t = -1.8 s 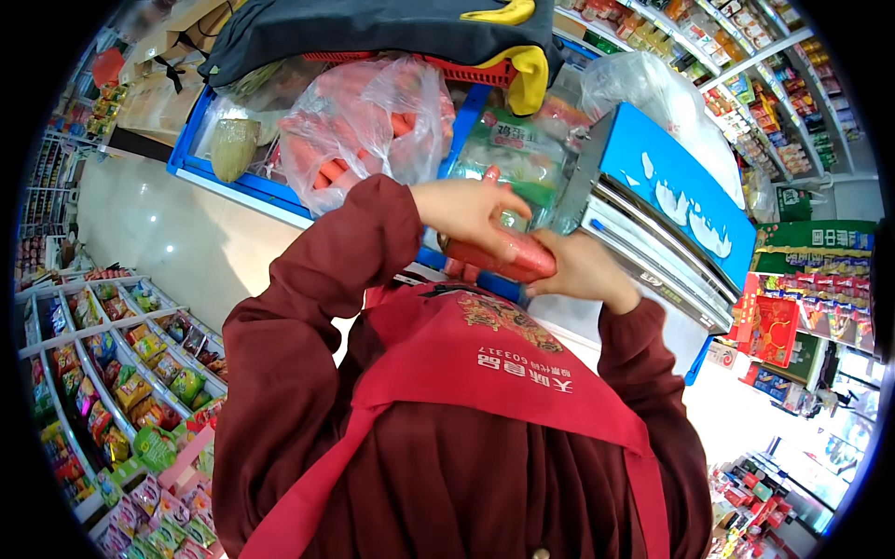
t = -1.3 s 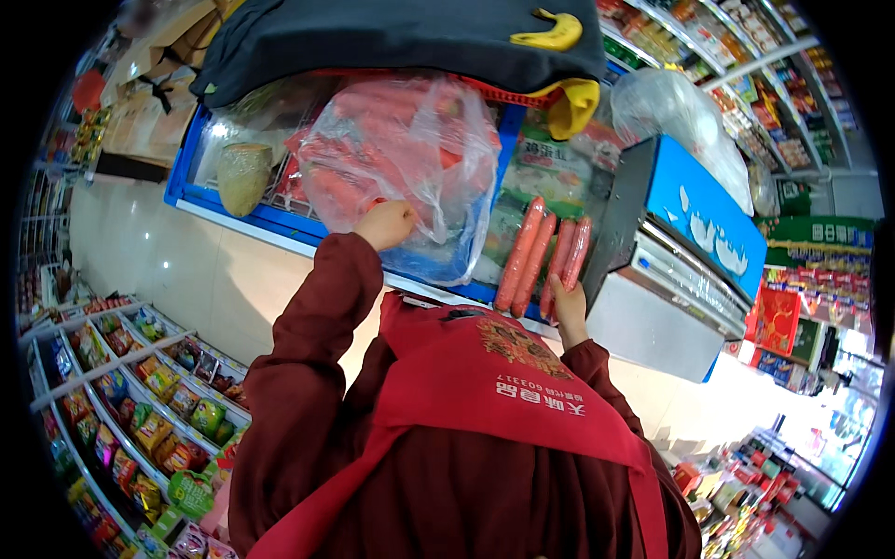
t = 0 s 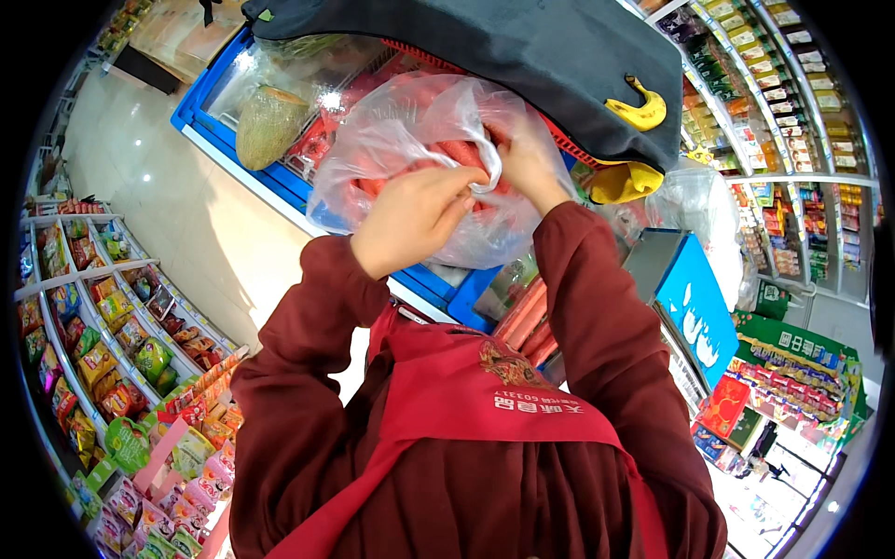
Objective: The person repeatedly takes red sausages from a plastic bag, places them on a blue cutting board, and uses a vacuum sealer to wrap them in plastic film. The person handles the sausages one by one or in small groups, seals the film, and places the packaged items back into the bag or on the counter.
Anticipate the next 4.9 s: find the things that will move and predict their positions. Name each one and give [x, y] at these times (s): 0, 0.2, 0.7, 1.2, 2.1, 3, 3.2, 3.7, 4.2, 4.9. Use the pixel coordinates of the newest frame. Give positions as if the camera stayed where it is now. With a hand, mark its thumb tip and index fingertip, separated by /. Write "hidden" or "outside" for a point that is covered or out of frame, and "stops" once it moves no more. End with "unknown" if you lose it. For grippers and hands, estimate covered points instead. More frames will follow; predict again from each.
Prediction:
bunch of red carrots: hidden [449, 133] [449, 146] [450, 161] [446, 187] [504, 297] [623, 249] [647, 301] [633, 332] [641, 392]
left hand: [456, 190]/[458, 153] [368, 88]/[339, 48] [478, 99]/[481, 78] [439, 147]/[456, 149] [379, 163]/[434, 157] [489, 244]/[512, 259] [439, 134]/[444, 123] [471, 121]/[476, 113] [542, 240]/[567, 228] [648, 380]/[646, 366]
right hand: [500, 141]/[500, 127] [484, 157]/[499, 125] [455, 204]/[468, 153] [468, 214]/[473, 167] [486, 238]/[491, 179] [519, 290]/[523, 256] [580, 271]/[592, 245] [611, 318]/[617, 295] [615, 355]/[613, 329] [641, 422]/[649, 395]

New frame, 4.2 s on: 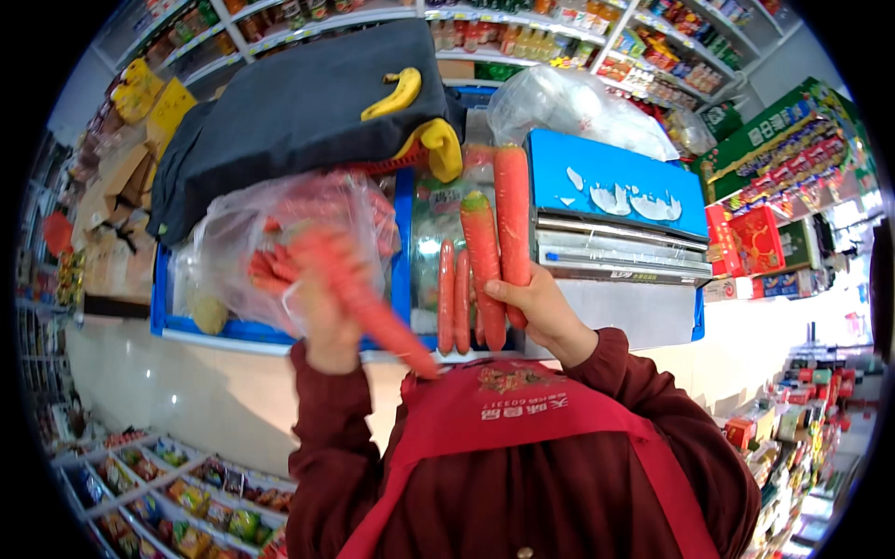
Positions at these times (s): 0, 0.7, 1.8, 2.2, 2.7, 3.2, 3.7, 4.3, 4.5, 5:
bunch of red carrots: [499, 252] [612, 293] [620, 197] [614, 194] [608, 197] [614, 202] [621, 202] [621, 202] [617, 199] [628, 203]
sheet of clear cling film: hidden hidden [615, 249] [635, 244] [613, 242] [613, 242] [613, 248] [624, 238] [616, 218] [623, 219]
left hand: [310, 256]/[333, 233] [600, 279]/[598, 268] [634, 218]/[644, 190] [624, 206]/[650, 193] [572, 162]/[566, 161] [582, 184]/[580, 181] [526, 228]/[515, 224] [552, 199]/[541, 195] [566, 166]/[567, 170] [579, 173]/[581, 176]
right hand: [489, 284]/[483, 264] [628, 320]/[621, 290] [645, 227]/[634, 237] [668, 198]/[660, 198] [641, 188]/[635, 188] [641, 211]/[641, 189] [676, 243]/[678, 247] [680, 219]/[677, 221] [667, 190]/[650, 186] [669, 193]/[654, 192]

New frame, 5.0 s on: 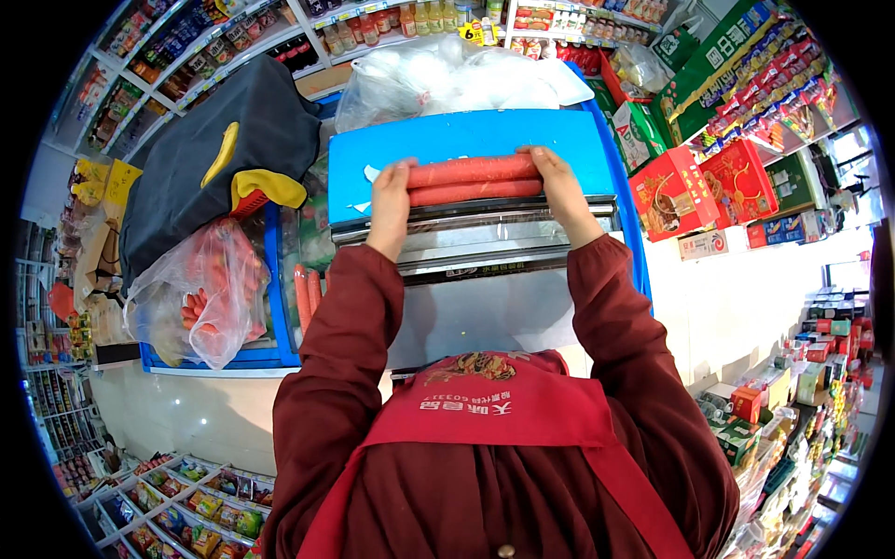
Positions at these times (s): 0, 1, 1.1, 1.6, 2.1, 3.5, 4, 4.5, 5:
bunch of red carrots: [473, 179] [472, 178] [472, 178] [466, 182] [473, 180] [479, 292] [482, 303] [510, 295] [474, 284]
sheet of clear cling film: [473, 200] [469, 151] [471, 148] [467, 183] [475, 186] [479, 283] [486, 299] [511, 292] [478, 281]
left hand: [399, 163]/[412, 163] [351, 147]/[352, 133] [381, 136]/[381, 122] [416, 157]/[426, 158] [436, 214]/[440, 168] [493, 301]/[502, 274] [490, 316]/[504, 281] [497, 310]/[507, 260] [491, 285]/[502, 252]
right hand: [541, 149]/[523, 152] [576, 122]/[567, 114] [550, 115]/[536, 105] [497, 150]/[509, 152] [524, 202]/[511, 159] [519, 288]/[511, 257] [489, 264]/[468, 238] [531, 302]/[518, 262] [534, 290]/[526, 253]

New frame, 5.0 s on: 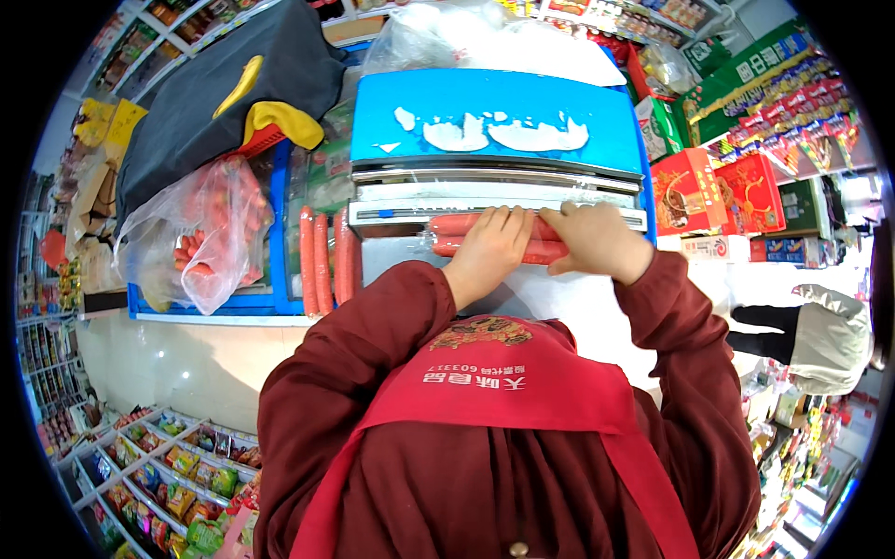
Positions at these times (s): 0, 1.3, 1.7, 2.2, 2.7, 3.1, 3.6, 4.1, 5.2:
bunch of red carrots: [499, 238] [539, 230] [518, 256] [517, 253] [485, 260] [493, 226] [494, 237] [518, 248] [526, 249]
sheet of clear cling film: [499, 238] [556, 227] [532, 243] [514, 250] [480, 261] [491, 227] [492, 230] [521, 241] [532, 237]
left hand: [511, 244]/[528, 211] [513, 265]/[518, 212] [515, 296]/[512, 248] [497, 285]/[505, 224] [484, 271]/[511, 240] [472, 243]/[479, 184] [512, 237]/[486, 165] [539, 271]/[521, 186] [547, 273]/[533, 186]
right hand: [555, 254]/[551, 216] [642, 211]/[641, 209] [566, 181]/[587, 203] [561, 213]/[521, 225] [520, 242]/[507, 235] [517, 274]/[503, 243] [550, 241]/[548, 210] [564, 209]/[566, 190] [560, 201]/[574, 196]

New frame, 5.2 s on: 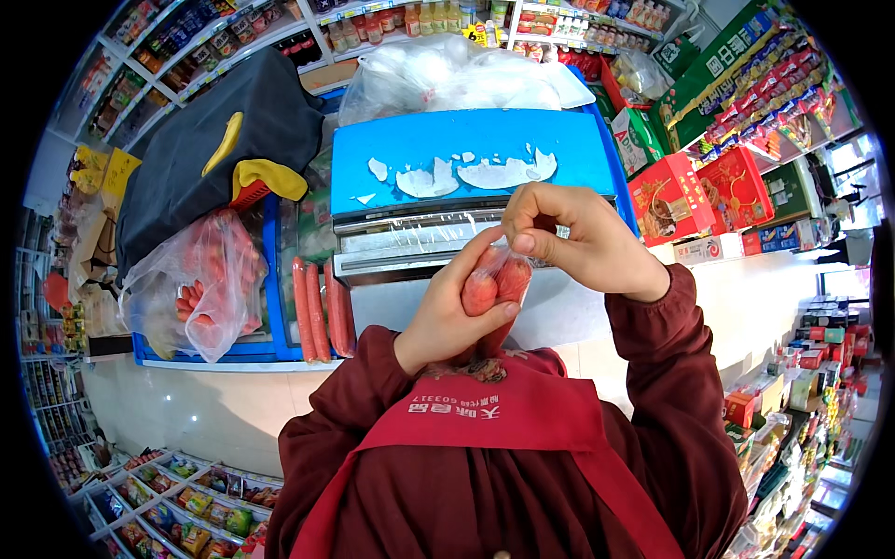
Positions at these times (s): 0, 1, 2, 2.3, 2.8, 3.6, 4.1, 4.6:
clear plastic bag of red carrots: [194, 285] [194, 285] [194, 285] [194, 285] [201, 290] [220, 298] [214, 296] [219, 289]
bunch of red carrots: [494, 291] [484, 299] [275, 374] [269, 350] [276, 332] [239, 354] stops
sheet of clear cling film: [496, 279] [487, 291] [299, 350] [288, 339] [304, 324] [305, 334] hidden hidden
left hand: [515, 312]/[496, 229] [505, 293]/[495, 251] [285, 356]/[263, 322] [229, 390]/[216, 358] [205, 318]/[201, 303] [249, 385]/[247, 355] [187, 307]/[187, 306] [196, 297]/[200, 300]
right hand: [513, 246]/[528, 238] [505, 259]/[494, 256] [354, 380]/[303, 313] [304, 317]/[269, 320] [302, 303]/[288, 306] [273, 325]/[275, 312] [230, 303]/[228, 288] [221, 319]/[222, 291]

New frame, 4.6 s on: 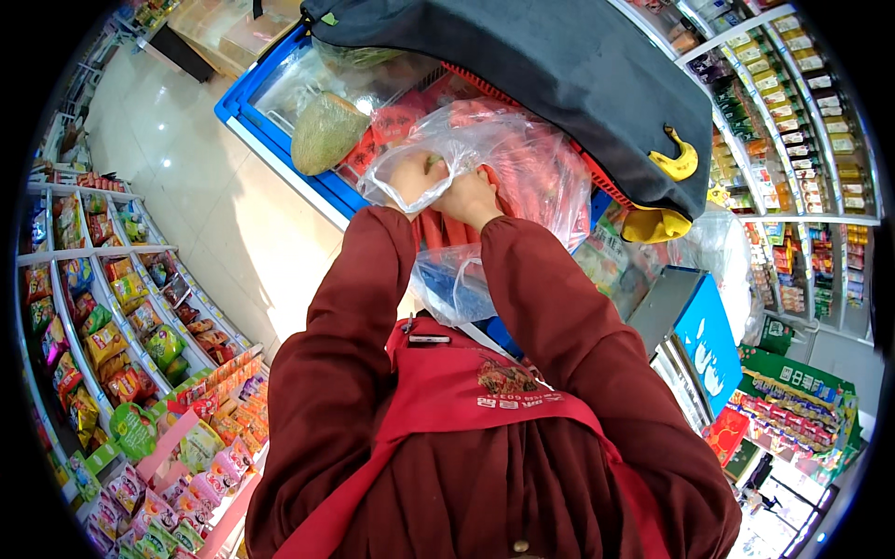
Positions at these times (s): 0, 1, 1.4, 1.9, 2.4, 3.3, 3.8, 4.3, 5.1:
clear plastic bag of red carrots: [475, 189] [494, 195] stops
pair of red carrots: [431, 224] [449, 205] [449, 203] [423, 277] [605, 376] [697, 366] stops
single red carrot: hidden [486, 193] [486, 188] [553, 232] [678, 400] [727, 396] [707, 361] stops
left hand: [442, 163]/[431, 162] [477, 219]/[469, 193] [468, 209]/[449, 182] [424, 245]/[454, 243] [609, 407]/[618, 369] [687, 380]/[710, 359] [695, 332]/[692, 309] [699, 319]/[695, 313] [702, 338]/[697, 332]
right hand: [431, 207]/[451, 176] [490, 229]/[496, 212] [486, 229]/[497, 218] [563, 231]/[531, 224] [662, 423]/[669, 402] [717, 411]/[727, 400] [703, 372]/[715, 358] [713, 381]/[722, 363] [723, 376]/[712, 368]

